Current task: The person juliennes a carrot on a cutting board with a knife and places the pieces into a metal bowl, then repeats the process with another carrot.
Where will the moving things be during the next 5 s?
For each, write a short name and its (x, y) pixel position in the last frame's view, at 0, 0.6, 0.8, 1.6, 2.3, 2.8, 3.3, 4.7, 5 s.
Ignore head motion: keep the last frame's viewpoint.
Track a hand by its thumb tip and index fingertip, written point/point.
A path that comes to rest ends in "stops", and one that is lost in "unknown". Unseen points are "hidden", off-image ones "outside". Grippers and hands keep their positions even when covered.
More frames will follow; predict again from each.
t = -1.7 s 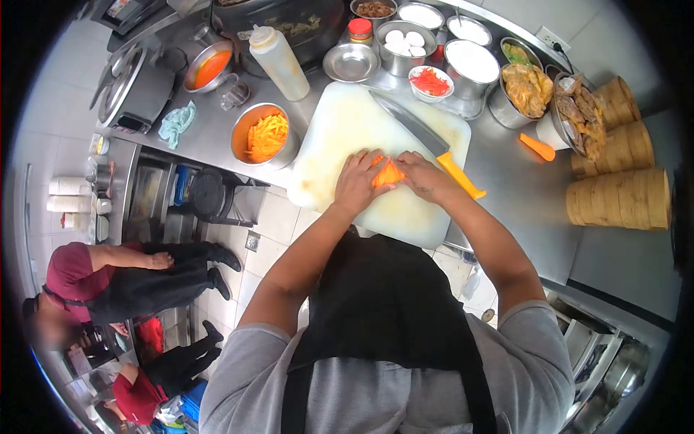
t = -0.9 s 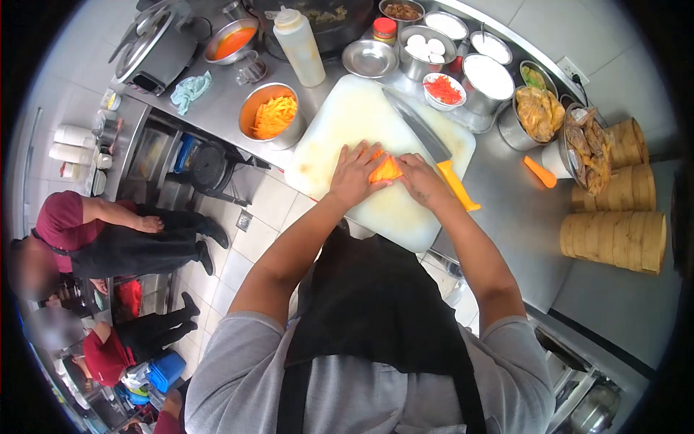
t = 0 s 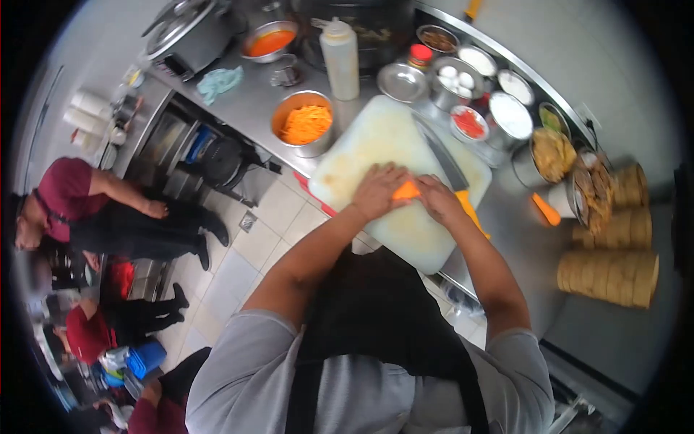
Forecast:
chef's knife with yellow handle: (452, 174) (452, 173) (450, 173) (426, 192) (417, 174) (419, 182) (417, 175) (408, 167) (409, 167)
left hand: (410, 202)/(411, 172) (408, 197)/(413, 178) (407, 193)/(412, 181) (409, 190)/(414, 181) (409, 189)/(413, 180) (407, 191)/(411, 180) (405, 189)/(408, 180) (403, 187)/(403, 180) (403, 184)/(403, 179)
right hand: (421, 193)/(411, 174) (460, 211)/(468, 192) (458, 206)/(464, 186) (432, 224)/(439, 223) (424, 204)/(430, 204) (424, 210)/(431, 211) (423, 202)/(430, 202) (411, 196)/(419, 195) (410, 200)/(417, 200)

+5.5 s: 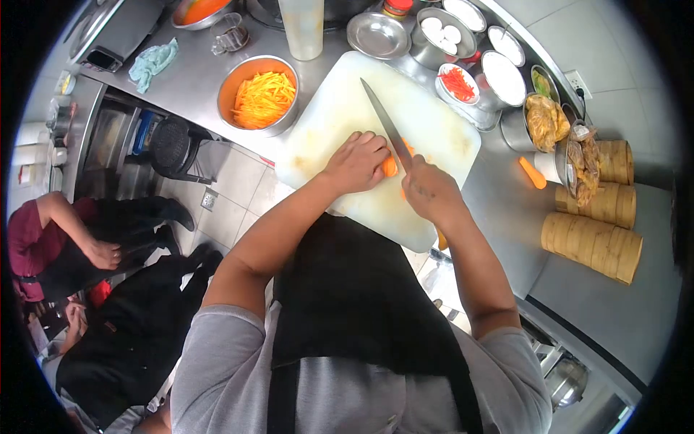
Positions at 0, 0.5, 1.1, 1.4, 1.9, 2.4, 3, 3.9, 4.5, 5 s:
chef's knife with yellow handle: (398, 144) (397, 152) (394, 150) (394, 151) (384, 137) (381, 138) (385, 138) (385, 133) (382, 146) (383, 145)
right hand: (410, 173)/(418, 170) (408, 187)/(415, 184) (406, 188)/(414, 187) (402, 187)/(411, 186) (397, 182)/(403, 180) (392, 183)/(399, 183) (388, 176)/(396, 174) (400, 171)/(407, 172) (394, 192)/(400, 191) (394, 185)/(401, 184)

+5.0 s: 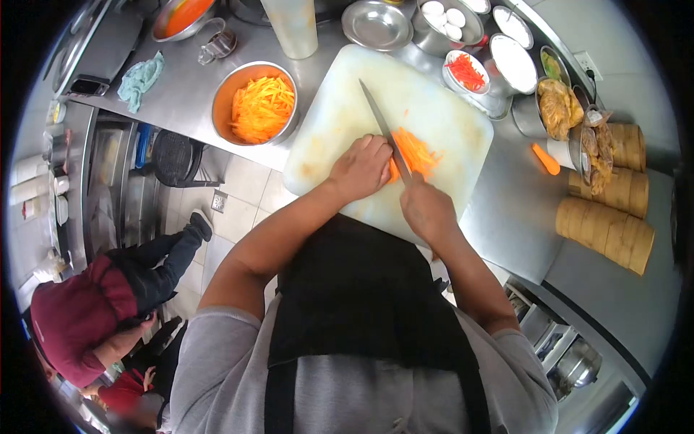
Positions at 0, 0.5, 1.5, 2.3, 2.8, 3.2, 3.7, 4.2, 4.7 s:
chef's knife with yellow handle: (394, 146) (388, 141) (406, 149) (383, 137) (391, 156) (383, 149) (376, 132) (377, 135) (379, 149)
stack of carrot slices: (393, 169) (391, 172) (385, 167) (384, 170) (384, 170) (383, 172) (380, 168) (377, 173) (378, 173)
left hand: (385, 162)/(386, 150) (386, 161)/(385, 152) (375, 167)/(382, 157) (374, 167)/(381, 154) (373, 167)/(381, 156) (373, 167)/(379, 156) (373, 166)/(378, 154) (367, 169)/(375, 157) (366, 170)/(375, 156)
right hand: (408, 190)/(415, 187) (398, 187)/(406, 188) (421, 184)/(425, 178) (397, 182)/(406, 180) (403, 194)/(411, 192) (396, 196)/(404, 195) (390, 169)/(399, 166) (394, 183)/(404, 182) (393, 194)/(400, 193)

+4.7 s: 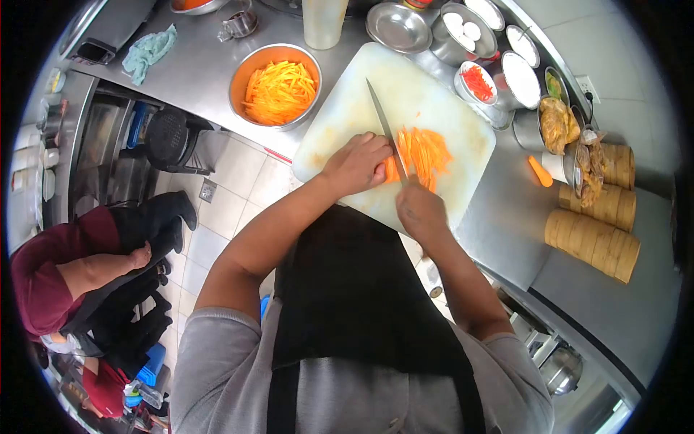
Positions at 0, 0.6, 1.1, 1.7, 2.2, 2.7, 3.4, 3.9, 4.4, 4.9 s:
chef's knife with yellow handle: (394, 145) (392, 150) (398, 161) (392, 156) (384, 139) (381, 138) (385, 157) (378, 143) (373, 136) (375, 151)
stack of carrot slices: (390, 168) (388, 169) (385, 168) (384, 169) (381, 171) (380, 171) (377, 170) (374, 172) stops
left hand: (379, 164)/(389, 152) (379, 165)/(387, 153) (371, 168)/(382, 154) (373, 168)/(383, 153) (372, 168)/(383, 153) (370, 170)/(380, 156) (364, 164)/(374, 153) (365, 164)/(374, 154) (364, 164)/(373, 155) (363, 161)/(367, 156)
right hand: (404, 190)/(410, 190) (400, 194)/(409, 193) (407, 203)/(416, 199) (399, 193)/(407, 192) (396, 186)/(405, 187) (390, 183)/(399, 186) (396, 200)/(405, 201) (389, 186)/(398, 185) (382, 180)/(391, 179) (384, 194)/(392, 194)

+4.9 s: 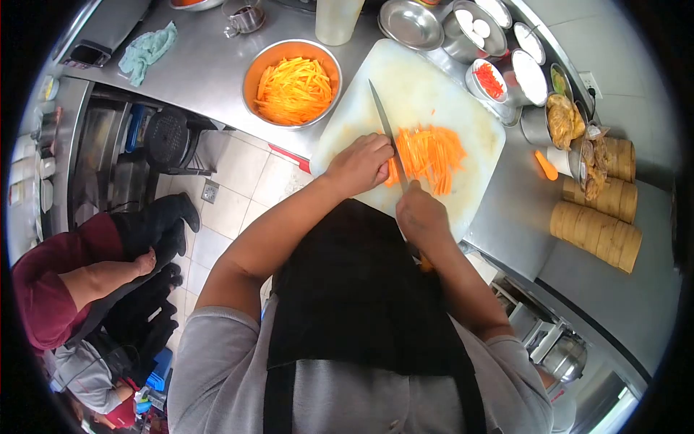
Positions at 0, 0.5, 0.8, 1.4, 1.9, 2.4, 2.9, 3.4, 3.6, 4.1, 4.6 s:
chef's knife with yellow handle: (394, 150) (406, 149) (413, 151) (408, 145) (410, 145) (410, 146) (409, 149) (400, 145) (396, 142) (397, 144) (386, 138)
left hand: (383, 160)/(387, 155) (385, 161)/(388, 156) (378, 163)/(385, 151) (392, 186)/(385, 140) (390, 183)/(389, 146) (392, 180)/(394, 140) (378, 173)/(384, 155) (381, 169)/(388, 157) stops
right hand: (405, 193)/(411, 193) (417, 190)/(422, 188) (427, 186)/(431, 185) (423, 184)/(429, 184) (424, 183)/(429, 184) (425, 185)/(430, 182) (427, 183)/(431, 184) (419, 176)/(424, 177) (416, 174)/(421, 176) (415, 176)/(420, 175) (400, 177)/(407, 177)

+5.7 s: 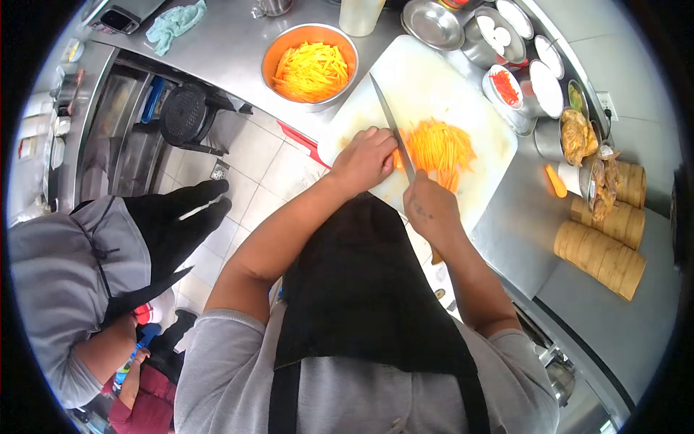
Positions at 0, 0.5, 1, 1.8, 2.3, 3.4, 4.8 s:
chef's knife with yellow handle: (400, 145) (393, 134) (395, 140) (387, 131) (389, 139) (387, 140) (385, 144)
stack of carrot slices: (396, 158) (391, 159) (392, 158) (385, 161) (385, 159) (381, 159) (379, 160)
left hand: (389, 155)/(395, 144) (383, 156)/(389, 147) (383, 154)/(388, 148) (377, 155)/(381, 148) (377, 152)/(378, 149) (374, 150)/(372, 148) (374, 152)/(370, 151)
right hand: (410, 183)/(419, 184) (401, 176)/(407, 175) (402, 178)/(409, 178) (393, 178)/(402, 177) (395, 177)/(404, 177) (392, 174)/(402, 177) (391, 178)/(401, 182)

